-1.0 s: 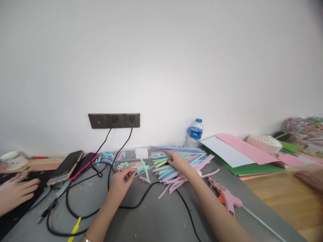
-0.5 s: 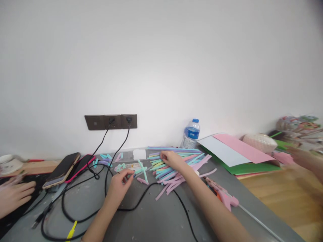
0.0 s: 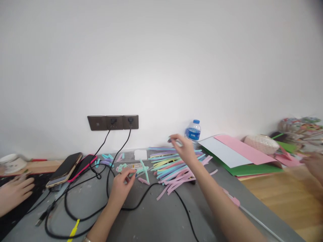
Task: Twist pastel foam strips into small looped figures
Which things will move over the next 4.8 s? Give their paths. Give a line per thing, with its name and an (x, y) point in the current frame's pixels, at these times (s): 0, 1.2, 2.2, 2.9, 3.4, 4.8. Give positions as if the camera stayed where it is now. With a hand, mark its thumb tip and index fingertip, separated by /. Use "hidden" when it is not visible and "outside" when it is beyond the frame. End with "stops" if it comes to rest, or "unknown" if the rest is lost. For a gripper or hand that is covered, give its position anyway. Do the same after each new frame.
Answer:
long mint green strip: (183, 148) (156, 211) (157, 214) (158, 215) stops
left hand: (133, 175)/(136, 174) (141, 181)/(139, 182) (140, 175)/(138, 176) (141, 176)/(139, 178) (141, 175)/(140, 177) (142, 176)/(142, 175)
right hand: (173, 141)/(169, 141) (142, 175)/(143, 175) (143, 176)/(143, 173) (142, 177)/(141, 176) (143, 176)/(143, 177) (143, 177)/(144, 178)

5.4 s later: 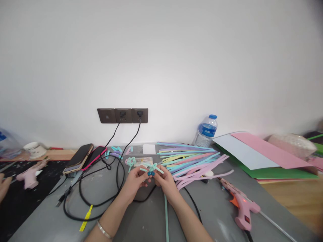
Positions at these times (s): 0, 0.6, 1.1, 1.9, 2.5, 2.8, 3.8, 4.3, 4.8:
mint green twisted strip figure: (153, 168) (145, 164) (142, 162) (144, 162) (145, 162) (149, 164) (149, 164) (150, 165) (154, 165)
long mint green strip: (167, 212) (177, 208) (179, 200) (184, 191) (186, 168) (184, 167) (186, 172) (188, 174) (189, 174)
left hand: (151, 172)/(150, 172) (144, 168)/(143, 167) (144, 165)/(142, 164) (145, 165)/(143, 166) (147, 168)/(146, 167) (149, 168)/(149, 168) (149, 169)/(147, 165) (149, 168)/(150, 167) (152, 172)/(152, 167)
right hand: (153, 171)/(155, 175) (157, 173)/(158, 180) (157, 174)/(156, 164) (160, 168)/(158, 164) (161, 167)/(160, 168) (162, 166)/(160, 167) (156, 170)/(158, 173) (155, 170)/(158, 173) (154, 170)/(154, 171)

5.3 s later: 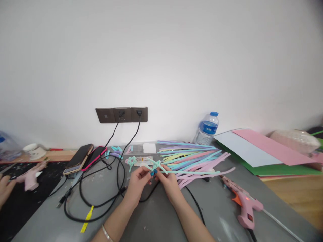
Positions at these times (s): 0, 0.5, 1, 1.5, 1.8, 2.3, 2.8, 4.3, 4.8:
mint green twisted strip figure: (156, 165) (152, 165) (147, 162) (147, 162) (146, 162) (148, 163) (154, 166) stops
long mint green strip: (191, 173) (190, 175) (180, 199) (178, 168) (175, 168) (173, 163) (163, 153) (139, 153) (138, 158)
left hand: (153, 172)/(153, 173) (149, 168)/(148, 168) (145, 165)/(141, 164) (146, 167)/(142, 166) (144, 168)/(141, 165) (147, 168)/(144, 166) (151, 170)/(150, 168) (152, 170)/(152, 165) (150, 169)/(150, 169)

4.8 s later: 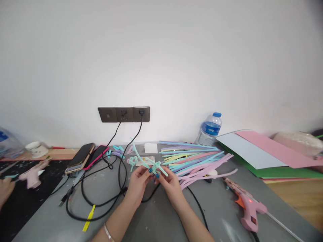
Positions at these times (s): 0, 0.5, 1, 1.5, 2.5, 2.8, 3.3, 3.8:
mint green twisted strip figure: (156, 167) (155, 166) (156, 166) (155, 167) (168, 192) (166, 184) stops
long mint green strip: (140, 158) (138, 159) (138, 159) (139, 160) (158, 158) (156, 157) (154, 157) (157, 157)
left hand: (152, 169)/(152, 169) (151, 169)/(150, 167) (152, 169)/(151, 168) (152, 168)/(151, 168) (166, 190)/(164, 190) (162, 183)/(156, 180) stops
right hand: (156, 173)/(155, 171) (158, 174)/(155, 171) (158, 172)/(156, 173) (167, 168)/(163, 164) (161, 169)/(158, 175) (161, 172)/(159, 173) (159, 173)/(157, 171) (160, 175)/(161, 174)

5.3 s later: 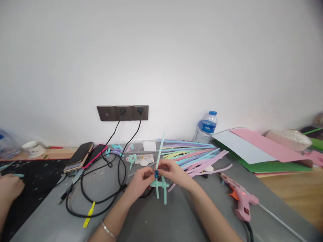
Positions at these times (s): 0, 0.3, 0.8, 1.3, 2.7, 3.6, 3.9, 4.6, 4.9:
mint green twisted strip figure: (161, 184) (160, 183) (154, 177) (153, 175) (155, 164) (167, 192) (168, 196) (158, 179) (159, 172)
long mint green strip: (159, 154) (164, 157) (176, 187) (173, 186) (174, 182) (168, 174) (165, 173) (153, 169) (150, 172)
left hand: (160, 175)/(156, 178) (158, 173)/(153, 177) (154, 168)/(150, 173) (152, 166)/(152, 170) (153, 168)/(150, 166) (164, 196)/(165, 186) (167, 201)/(169, 193) (160, 180)/(160, 181) (157, 176)/(155, 175)
right hand: (156, 171)/(157, 172) (157, 171)/(155, 171) (159, 175)/(152, 174) (157, 175)/(151, 172) (162, 172)/(161, 174) (166, 178)/(166, 176) (163, 178)/(162, 171) (157, 172)/(154, 172) (156, 172)/(151, 173)

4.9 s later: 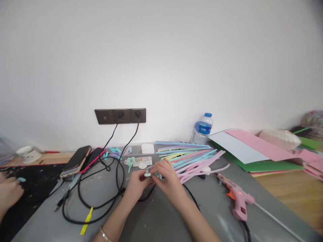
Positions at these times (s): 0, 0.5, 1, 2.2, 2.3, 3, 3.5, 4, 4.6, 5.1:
mint green twisted strip figure: (157, 175) (152, 165) (152, 166) (164, 186) (164, 184) (159, 177) (160, 176) (159, 178) (152, 175) (155, 168)
long mint green strip: (148, 175) (158, 186) (157, 172) hidden hidden hidden hidden hidden hidden hidden
left hand: (155, 178)/(154, 178) (150, 169)/(150, 165) (150, 169)/(150, 166) (161, 186)/(162, 185) (161, 183)/(162, 183) (158, 177)/(154, 172) (159, 180)/(156, 175) (156, 178)/(153, 175) (153, 176)/(152, 174) (150, 170)/(148, 167)
right hand: (154, 174)/(150, 176) (158, 184)/(153, 184) (161, 178)/(160, 179) (164, 179)/(162, 178) (165, 178)/(163, 175) (158, 177)/(159, 179) (159, 176)/(160, 179) (160, 169)/(157, 165) (151, 176)/(146, 178) (162, 176)/(160, 178)

